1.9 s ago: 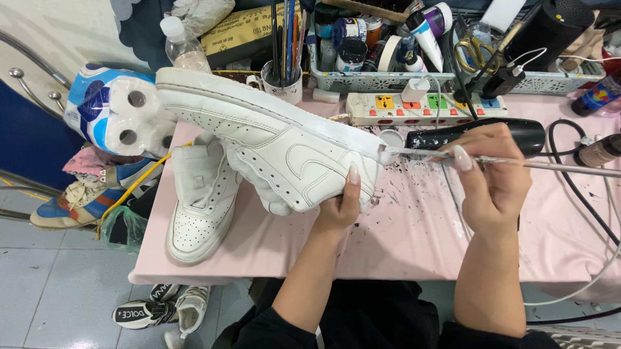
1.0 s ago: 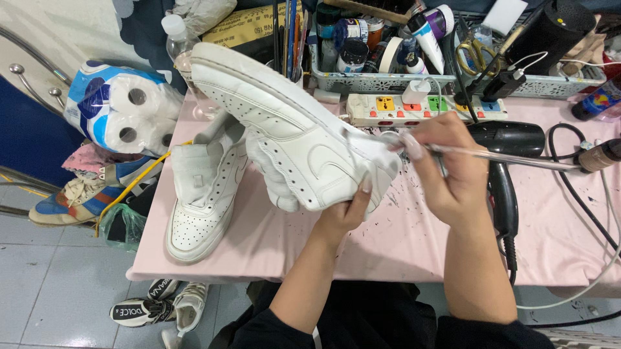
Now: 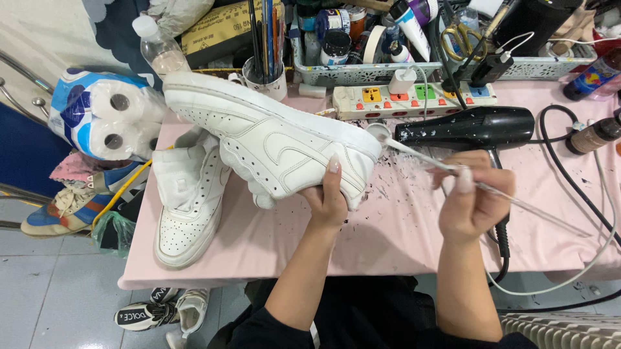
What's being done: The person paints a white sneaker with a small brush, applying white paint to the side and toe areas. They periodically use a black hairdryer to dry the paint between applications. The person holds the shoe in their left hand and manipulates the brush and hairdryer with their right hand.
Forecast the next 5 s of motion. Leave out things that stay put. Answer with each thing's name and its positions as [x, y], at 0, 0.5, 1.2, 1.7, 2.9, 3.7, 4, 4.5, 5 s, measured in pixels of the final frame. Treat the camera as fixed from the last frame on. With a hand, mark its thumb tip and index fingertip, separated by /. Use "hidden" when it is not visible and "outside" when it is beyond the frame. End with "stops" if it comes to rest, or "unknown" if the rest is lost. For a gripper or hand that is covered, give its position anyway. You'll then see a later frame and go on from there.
white sneaker: [272, 136] [273, 141] [262, 127] [290, 130] [317, 131] [301, 129] stops
thin paintbrush: [485, 187] [454, 196] [481, 172] hidden hidden [346, 131] stops
black hairdryer: [480, 128] [480, 128] [480, 128] [480, 128] [527, 115] [444, 147] [437, 158] [436, 150] [441, 146]
left hand: [333, 166]/[317, 147] [310, 153]/[306, 135] [307, 160]/[292, 142] [303, 203]/[298, 174] [318, 173]/[302, 130] [306, 167]/[287, 122] stops
right hand: [465, 172]/[470, 172] [429, 184]/[434, 182] [458, 163]/[462, 161] [360, 156]/[350, 131] [504, 171]/[520, 160] [461, 186]/[476, 170] [457, 189]/[474, 177] [448, 185]/[472, 176] [450, 180]/[472, 168]

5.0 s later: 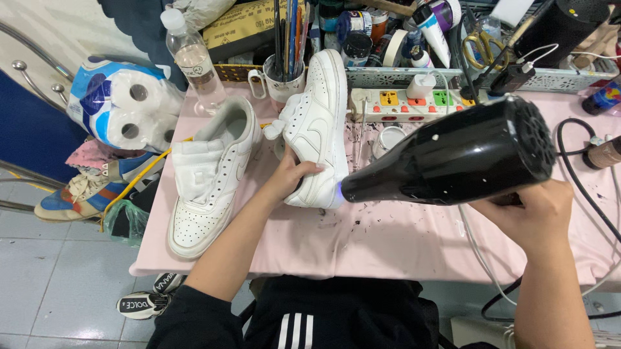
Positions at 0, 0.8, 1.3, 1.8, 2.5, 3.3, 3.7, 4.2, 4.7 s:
black hairdryer: [461, 155] [429, 160] [461, 237] [463, 230] [463, 236] [470, 202] [458, 223] [470, 196] [471, 191]
left hand: [317, 169]/[303, 125] [308, 158]/[296, 129] [313, 156]/[300, 124] [310, 159]/[296, 128] [312, 166]/[304, 137] [310, 168]/[305, 139] stops
right hand: [467, 189]/[490, 178] [459, 170]/[471, 159] [473, 197]/[481, 191] [479, 190]/[489, 193] [475, 199]/[491, 199] [496, 185]/[519, 177] [478, 196]/[503, 185] [498, 180]/[528, 164] [493, 175]/[526, 153]

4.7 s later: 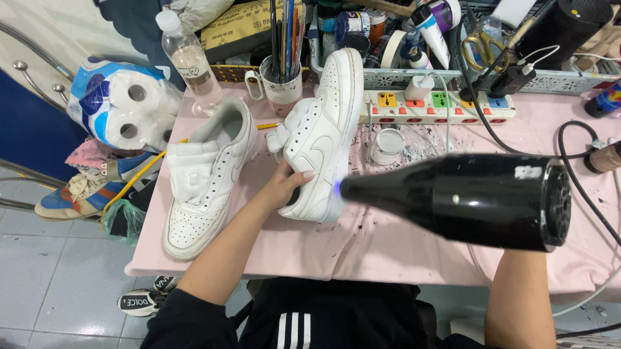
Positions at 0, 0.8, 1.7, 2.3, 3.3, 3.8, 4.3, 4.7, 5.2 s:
black hairdryer: [471, 199] [476, 167] [454, 100] [458, 121] [471, 123] [498, 95] [486, 101] [493, 96] [490, 94]
left hand: [310, 175]/[307, 145] [307, 174]/[308, 148] [295, 166]/[297, 141] [297, 166]/[298, 139] [299, 165]/[299, 141] [303, 171]/[303, 148] stops
right hand: [494, 182]/[527, 161] [479, 181]/[518, 154] [467, 143]/[480, 125] [467, 157]/[481, 142] [476, 150]/[492, 139] [484, 122]/[504, 124] [472, 125]/[492, 123] stops

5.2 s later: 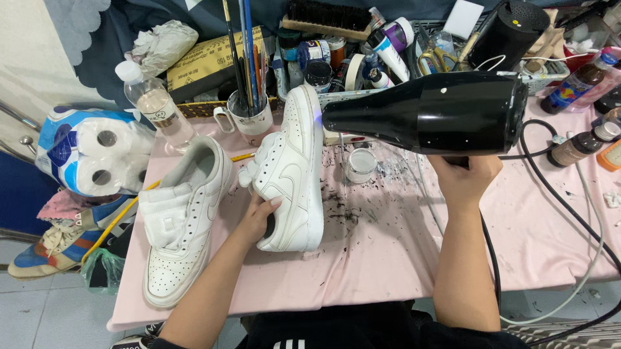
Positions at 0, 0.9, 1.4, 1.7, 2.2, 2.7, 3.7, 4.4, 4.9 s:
black hairdryer: [439, 114] [444, 120] [423, 140] [405, 154] [417, 135] [417, 154] [463, 94] [433, 141] [428, 151]
right hand: [426, 140]/[446, 139] [434, 147]/[453, 147] [424, 166]/[439, 155] [419, 181]/[425, 169] [425, 163]/[436, 154] [420, 178]/[433, 167] [445, 139]/[457, 133] [430, 176]/[453, 172] [335, 182]/[338, 183]

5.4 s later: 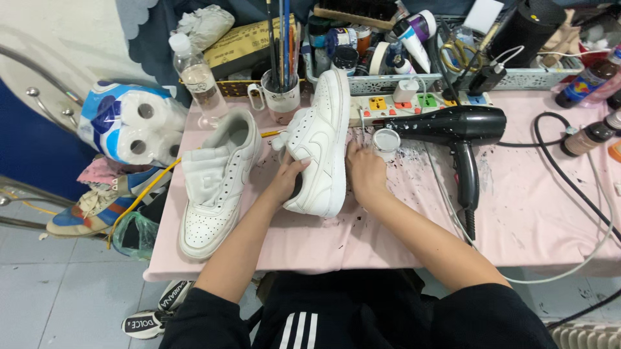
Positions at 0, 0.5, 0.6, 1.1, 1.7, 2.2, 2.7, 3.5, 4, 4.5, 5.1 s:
white sneaker: [318, 145] [313, 146] [314, 144] [304, 141] stops
thin paintbrush: [363, 138] [384, 120] [393, 119] [362, 107] [375, 94] [357, 106] [359, 111] [357, 115] [371, 139] [380, 153] [368, 155]
small jar of white paint: [386, 143] [386, 143] [381, 146] [343, 137] [336, 129] stops
left hand: [307, 161]/[304, 139] [301, 160]/[298, 138] [301, 160]/[299, 138] [290, 157]/[288, 135] [289, 158]/[286, 136] [289, 157]/[285, 136] [286, 160]/[286, 139] stops
right hand: [360, 156]/[359, 149] [389, 124]/[381, 105] [388, 139]/[393, 108] [343, 154]/[356, 121] [371, 85]/[367, 99] [348, 105]/[354, 107] [350, 103]/[353, 117] [347, 102]/[351, 118] [356, 133]/[357, 147] [366, 143]/[365, 163] [356, 149]/[355, 168]

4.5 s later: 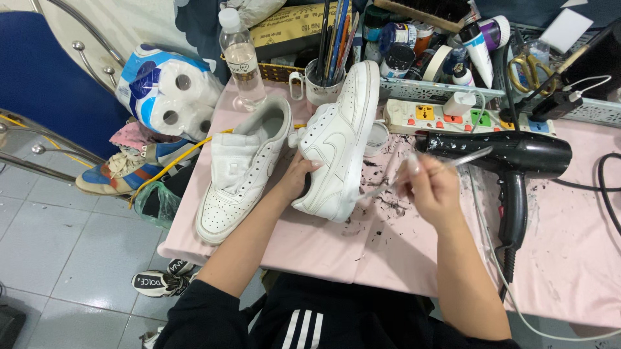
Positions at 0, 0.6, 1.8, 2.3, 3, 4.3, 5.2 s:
white sneaker: [337, 142] [336, 143] [336, 142] [337, 141] [331, 103] stops
thin paintbrush: [422, 174] [409, 175] [416, 182] [423, 174] [446, 174] [419, 182] [414, 177]
left hand: [315, 165]/[320, 143] [315, 165]/[319, 140] [312, 164]/[317, 140] [313, 164]/[319, 139] [322, 155]/[315, 124] stops
right hand: [410, 162]/[403, 182] [397, 166]/[391, 186] [415, 165]/[409, 180] [409, 164]/[404, 182] [417, 153]/[426, 161] [402, 166]/[410, 175] [396, 165]/[402, 173]

